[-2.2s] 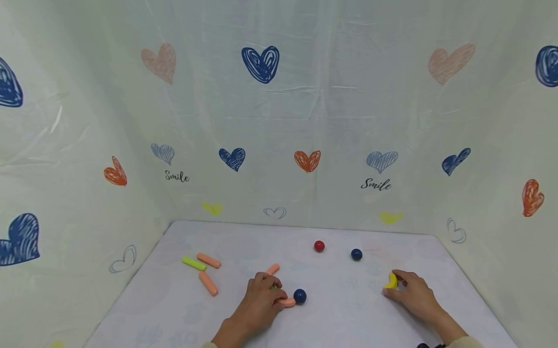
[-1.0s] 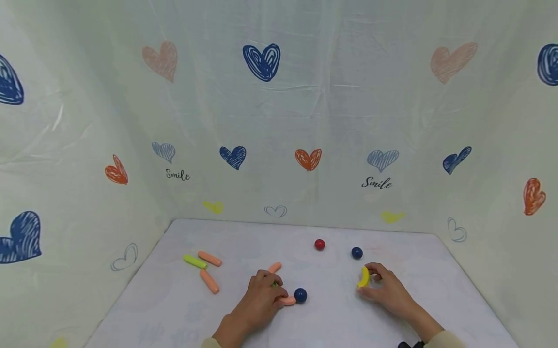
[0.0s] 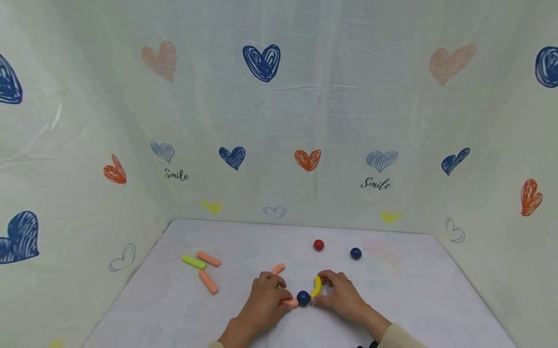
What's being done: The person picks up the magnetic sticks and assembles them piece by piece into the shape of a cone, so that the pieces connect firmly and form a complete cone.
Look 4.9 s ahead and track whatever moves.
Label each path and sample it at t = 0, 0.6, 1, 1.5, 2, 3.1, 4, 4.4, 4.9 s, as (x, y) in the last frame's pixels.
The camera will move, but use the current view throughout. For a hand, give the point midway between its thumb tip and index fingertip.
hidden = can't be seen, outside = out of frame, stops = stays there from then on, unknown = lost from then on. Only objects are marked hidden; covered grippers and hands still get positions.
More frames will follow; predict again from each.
dark blue magnetic ball: (303, 299) (306, 300) (305, 300) (313, 303) (315, 303) stops
peach curved magnetic stick: (291, 304) (294, 305) (289, 306) (295, 312) (299, 316) stops
peach curved magnetic stick: (277, 270) (279, 271) (278, 273) (281, 280) (284, 283) stops
green magnetic ball: (278, 286) (280, 288) (275, 289) (280, 299) (283, 302) stops
red magnetic ball: (318, 246) (318, 246) (318, 246) (318, 246) (318, 246) (318, 246) (318, 246) (317, 246) (305, 258)
left hand: (292, 309) (293, 309) (278, 292) (283, 303) (286, 307) (281, 280) (284, 284) stops
right hand: (312, 292) (311, 291) (309, 295) (304, 307) (306, 307) (318, 274) (317, 244) (316, 249) (301, 263)

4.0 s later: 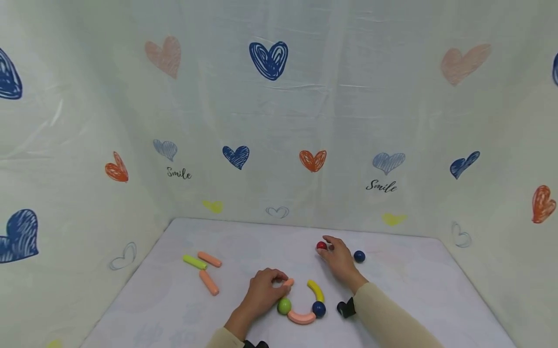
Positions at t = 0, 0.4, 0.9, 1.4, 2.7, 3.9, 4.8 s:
red magnetic ball: (321, 246) (320, 248) (308, 261) (299, 278) stops
left hand: (287, 287) (287, 288) (287, 287) (287, 288) (287, 290) (292, 287) (292, 317)
right hand: (320, 246) (319, 251) (304, 265) (294, 282) (296, 282) (315, 308) (316, 312)

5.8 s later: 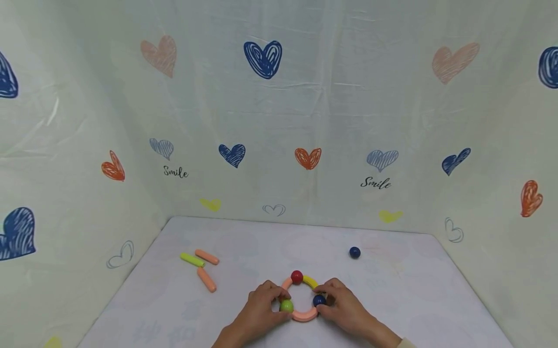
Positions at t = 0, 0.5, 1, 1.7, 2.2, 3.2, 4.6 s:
dark blue magnetic ball: (320, 302) (320, 294) stops
peach curved magnetic stick: (286, 285) (285, 289) (287, 291) (287, 292) (286, 292) (286, 299) (285, 300)
green magnetic ball: (287, 306) (292, 310) (299, 313) stops
peach straight magnetic stick: (207, 279) (207, 279) (207, 279) (207, 279) (207, 279) (207, 279) (219, 279)
left hand: (289, 314) (293, 317) (298, 318) (298, 318) (298, 319) (282, 305) (213, 283)
right hand: (312, 305) (315, 299) (318, 294) stops

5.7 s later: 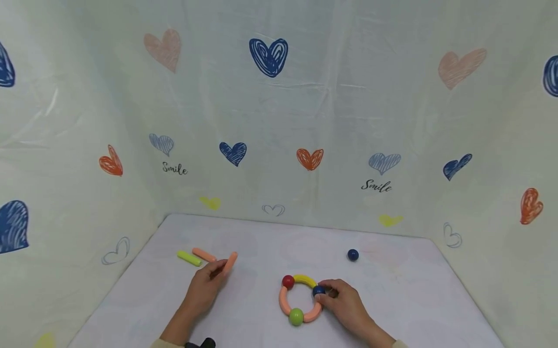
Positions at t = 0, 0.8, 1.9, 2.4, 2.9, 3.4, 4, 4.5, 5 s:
dark blue magnetic ball: (318, 291) (318, 291) (319, 291) (319, 292) (318, 293) (312, 307) stops
peach curved magnetic stick: (313, 314) (313, 314) (313, 314) (313, 314) (313, 315) (294, 314) (290, 310) stops
peach curved magnetic stick: (283, 301) (283, 301) (283, 301) (283, 301) (284, 304) (285, 281) (286, 276) stops
green magnetic ball: (296, 317) (296, 317) (296, 317) (296, 317) (296, 316) (280, 299) (278, 292) stops
red magnetic ball: (288, 281) (288, 281) (288, 281) (288, 281) (288, 282) (299, 277) stops
peach straight magnetic stick: (229, 264) (278, 263) (292, 268) (291, 267) (290, 267) (303, 262) stops
left hand: (223, 268) (276, 267) (291, 280) (289, 279) (292, 313) (281, 305) (277, 295) (238, 267) (178, 253)
right hand: (315, 295) (315, 295) (315, 296) (315, 297) (315, 297) (311, 310) (304, 310) stops

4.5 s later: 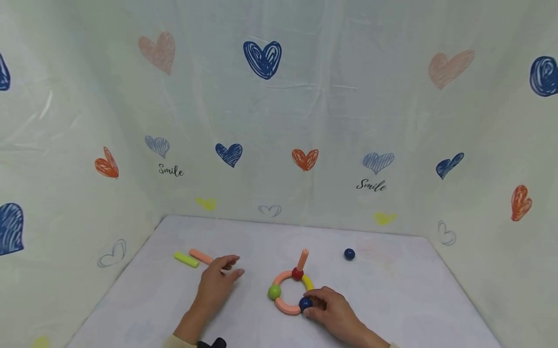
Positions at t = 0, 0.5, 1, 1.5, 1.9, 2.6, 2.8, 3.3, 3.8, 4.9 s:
lime green straight magnetic stick: (187, 259) (187, 259) (189, 257) (189, 261) (191, 261) (198, 266) (200, 270) (201, 271) (211, 264) (275, 277)
left hand: (235, 267) (175, 255) (183, 256) (182, 259) (185, 259) (189, 267) (192, 274) (197, 275) (206, 268) (273, 280)

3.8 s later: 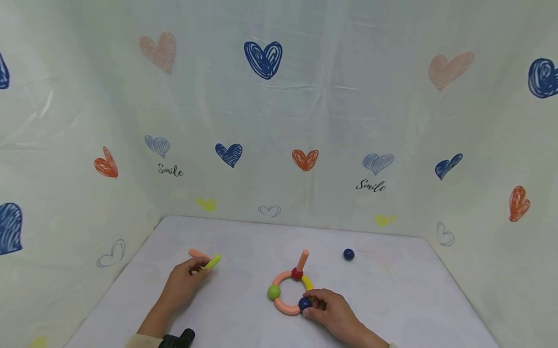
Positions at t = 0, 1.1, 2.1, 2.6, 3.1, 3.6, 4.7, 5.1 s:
yellow curved magnetic stick: (308, 282) (308, 282) (309, 285) (312, 295) (312, 296) (311, 297) (296, 307) (292, 305)
dark blue magnetic ball: (304, 304) hidden (302, 307) (302, 309) (300, 308) (300, 308) (280, 296) (277, 291)
peach curved magnetic stick: (286, 309) (286, 309) (283, 307) (283, 306) (282, 304) (282, 304) (283, 278) (283, 275)
peach curved magnetic stick: (282, 276) (282, 276) (288, 275) (289, 275) (292, 274) (292, 274) (307, 278) (306, 277)
green magnetic ball: (274, 292) (274, 292) (276, 290) (278, 288) (279, 285) (280, 284) (295, 272) (296, 271)
red magnetic ball: (297, 275) (297, 275) (302, 276) (303, 278) (305, 277) (305, 276) (311, 297) (308, 298)
peach straight magnetic stick: (303, 261) (303, 261) (308, 264) (310, 265) (311, 264) (310, 264) (317, 286) (312, 288)
lime green straight magnetic stick: (211, 264) (274, 277) (277, 276) (278, 274) (281, 271) (281, 270) (298, 259) (299, 258)
left hand: (206, 268) (273, 280) (274, 289) (276, 287) (278, 284) (278, 282) (280, 302) (276, 296)

